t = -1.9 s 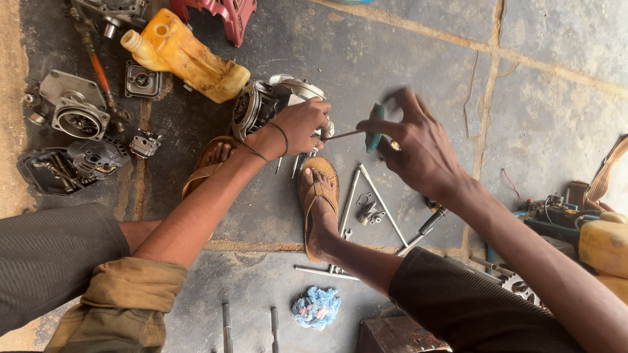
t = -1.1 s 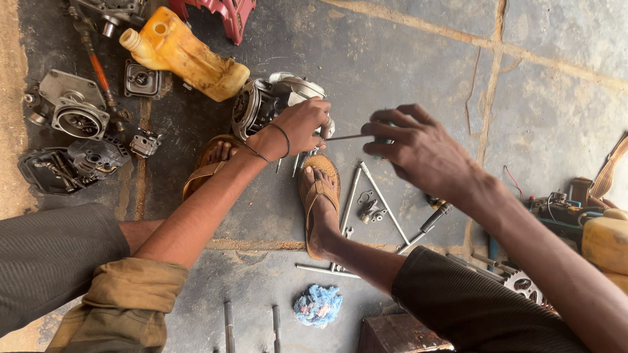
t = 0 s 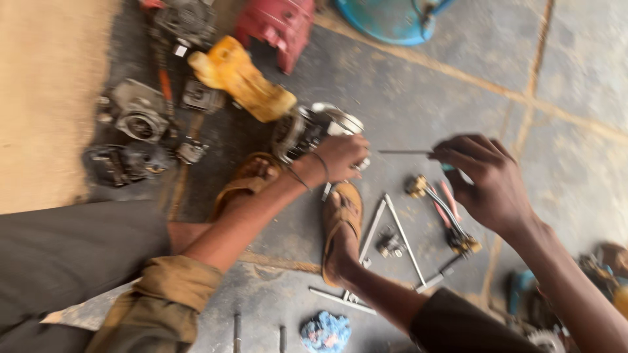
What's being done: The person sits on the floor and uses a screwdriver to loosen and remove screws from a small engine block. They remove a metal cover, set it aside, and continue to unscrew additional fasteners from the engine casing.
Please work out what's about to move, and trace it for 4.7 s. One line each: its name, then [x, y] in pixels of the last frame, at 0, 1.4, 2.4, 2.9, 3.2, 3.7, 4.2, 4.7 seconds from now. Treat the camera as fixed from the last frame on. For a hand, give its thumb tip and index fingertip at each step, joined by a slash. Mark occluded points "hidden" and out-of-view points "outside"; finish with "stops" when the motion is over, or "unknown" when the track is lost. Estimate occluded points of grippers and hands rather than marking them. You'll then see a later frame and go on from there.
teal T-handle screwdriver: [424, 152] [416, 167] [418, 170] hidden hidden hidden hidden hidden
small metal engine block: [314, 133] [309, 143] [310, 141] [304, 142] [304, 142] [305, 142] [300, 134] [302, 135]
left hand: [358, 178]/[352, 164] [355, 173]/[354, 172] [359, 178]/[357, 169] [335, 94]/[342, 106] [284, 132]/[291, 150] [304, 141]/[316, 149] [331, 152]/[324, 137] [329, 155]/[324, 139]
right hand: [449, 171]/[432, 157] [436, 179]/[426, 167] [435, 180]/[428, 168] [411, 188]/[407, 193] [364, 197]/[360, 160] [354, 193]/[345, 153] [354, 187]/[340, 156] [357, 192]/[347, 155]

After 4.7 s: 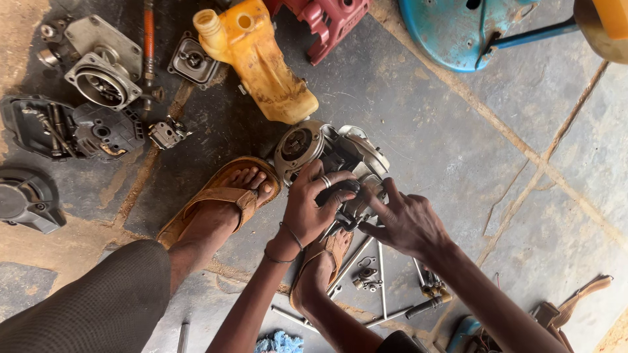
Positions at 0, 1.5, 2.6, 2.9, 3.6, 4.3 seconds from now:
teal T-handle screwdriver: hidden [440, 298] [442, 304] [439, 297] [438, 237] [434, 253]
metal valve cover with black hose: [367, 194] [401, 248] [392, 245] [384, 238] [359, 100] [362, 82]
left hand: [352, 195]/[354, 174] [334, 188]/[381, 225] [398, 316]/[401, 201] [370, 276]/[386, 176] [338, 112]/[369, 63] [341, 90]/[367, 60]
right hand: [360, 228]/[365, 185] [426, 206]/[384, 220] [416, 225]/[387, 212] [410, 197]/[369, 207] [438, 172]/[404, 187] [415, 195]/[407, 207]

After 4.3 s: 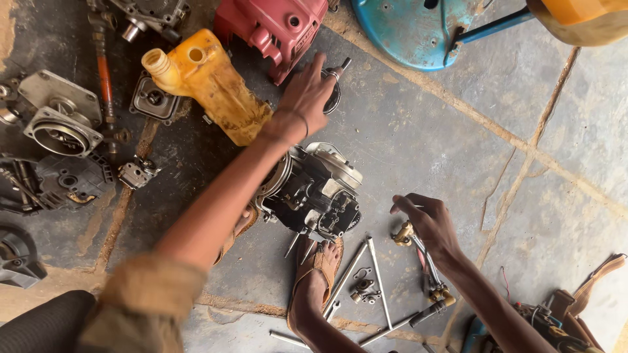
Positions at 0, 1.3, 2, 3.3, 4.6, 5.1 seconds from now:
teal T-handle screwdriver: [424, 257] [417, 241] [429, 253] [422, 323] [399, 193] [387, 193]
small metal engine block: [310, 191] [356, 189] [376, 195] [305, 204] [286, 182] [290, 188]
metal valve cover with black hose: [331, 93] [316, 101] stops
left hand: [312, 104]/[332, 71] [372, 241]/[357, 168] [378, 252]/[373, 197] [285, 243]/[274, 182] [260, 229]/[240, 160] [265, 231]/[247, 170]
right hand: [397, 200]/[393, 212] [389, 172]/[383, 173] [423, 186]/[417, 200] [359, 205]/[353, 222] [399, 171]/[389, 182] [382, 173]/[377, 183]

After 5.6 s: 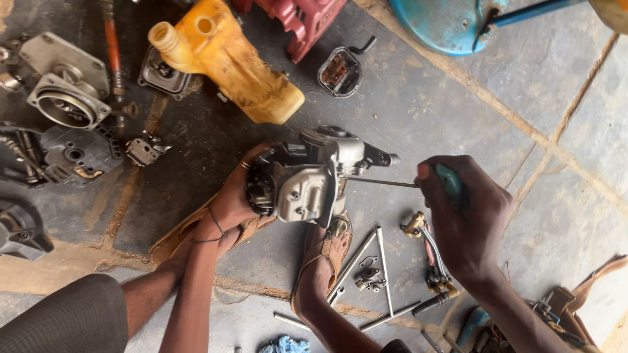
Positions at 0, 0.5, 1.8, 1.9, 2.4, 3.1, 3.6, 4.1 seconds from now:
teal T-handle screwdriver: [442, 184] [409, 207] [368, 211] [355, 214] [362, 218] [350, 206] [334, 217] [356, 247]
left hand: [280, 209]/[270, 149] [281, 206]/[268, 145] [277, 202]/[265, 145] [278, 202]/[267, 144] [279, 203]/[261, 135] [281, 212]/[281, 145] [281, 217]/[289, 151] [282, 210]/[292, 139]
right hand: [423, 168]/[427, 166] [394, 200]/[395, 192] [361, 206]/[363, 215] [355, 213]/[355, 220] [362, 203]/[366, 222] [367, 194]/[359, 216] [329, 225]/[336, 231] [343, 241]/[365, 210]

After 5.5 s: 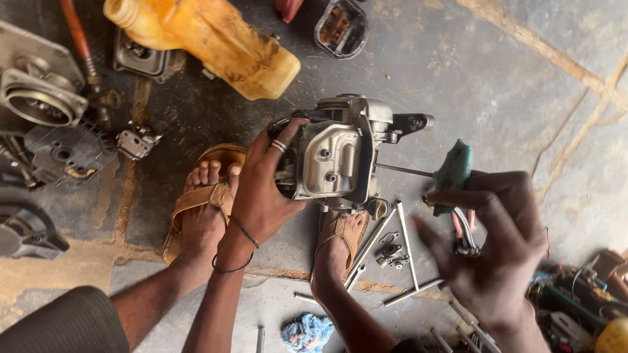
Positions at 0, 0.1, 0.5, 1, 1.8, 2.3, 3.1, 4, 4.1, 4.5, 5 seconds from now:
teal T-handle screwdriver: [446, 176] [446, 174] [439, 175] [429, 165] [406, 157] [392, 143] [393, 148] [391, 152] [414, 153] [383, 139] [406, 137]
small metal engine block: [336, 155] [334, 157] [334, 156] [330, 157] [323, 154] stops
left hand: [315, 190]/[301, 116] [317, 194]/[301, 119] [314, 198]/[302, 119] [307, 197]/[288, 119] [307, 198]/[277, 120] [307, 196]/[276, 120] [308, 198]/[279, 122] [311, 198]/[279, 122] [310, 197]/[284, 126] [310, 192]/[279, 122] [311, 191]/[281, 120]
right hand: [418, 213]/[442, 191] [428, 198]/[455, 166] [439, 179]/[439, 162] [442, 184]/[453, 153] [408, 146]/[403, 134] [383, 159]/[398, 138] [422, 147]/[391, 134] [396, 129]/[385, 134] [409, 118]/[387, 131] [392, 153]/[385, 132] [385, 152]/[409, 124]

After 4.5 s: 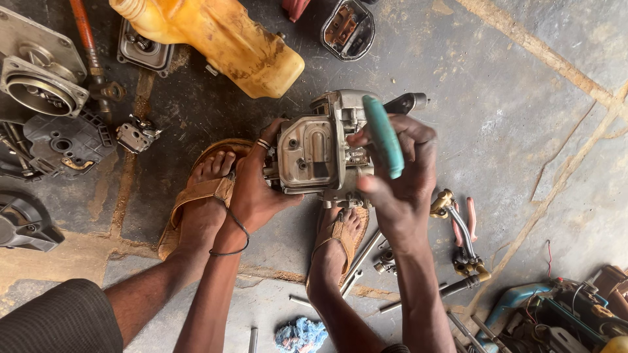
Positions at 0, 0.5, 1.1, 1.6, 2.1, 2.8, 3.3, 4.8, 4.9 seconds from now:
teal T-handle screwdriver: [381, 137] [403, 135] [405, 143] [396, 142] [398, 144] [385, 152] [405, 143] [399, 156] [402, 152]
right hand: [388, 151]/[382, 130] [382, 150]/[407, 122] [378, 153]/[409, 129] [382, 149]/[399, 125] [372, 148]/[385, 146] [365, 155]/[384, 138] [379, 152]/[394, 138] [372, 156]/[381, 148] [375, 155]/[387, 141]

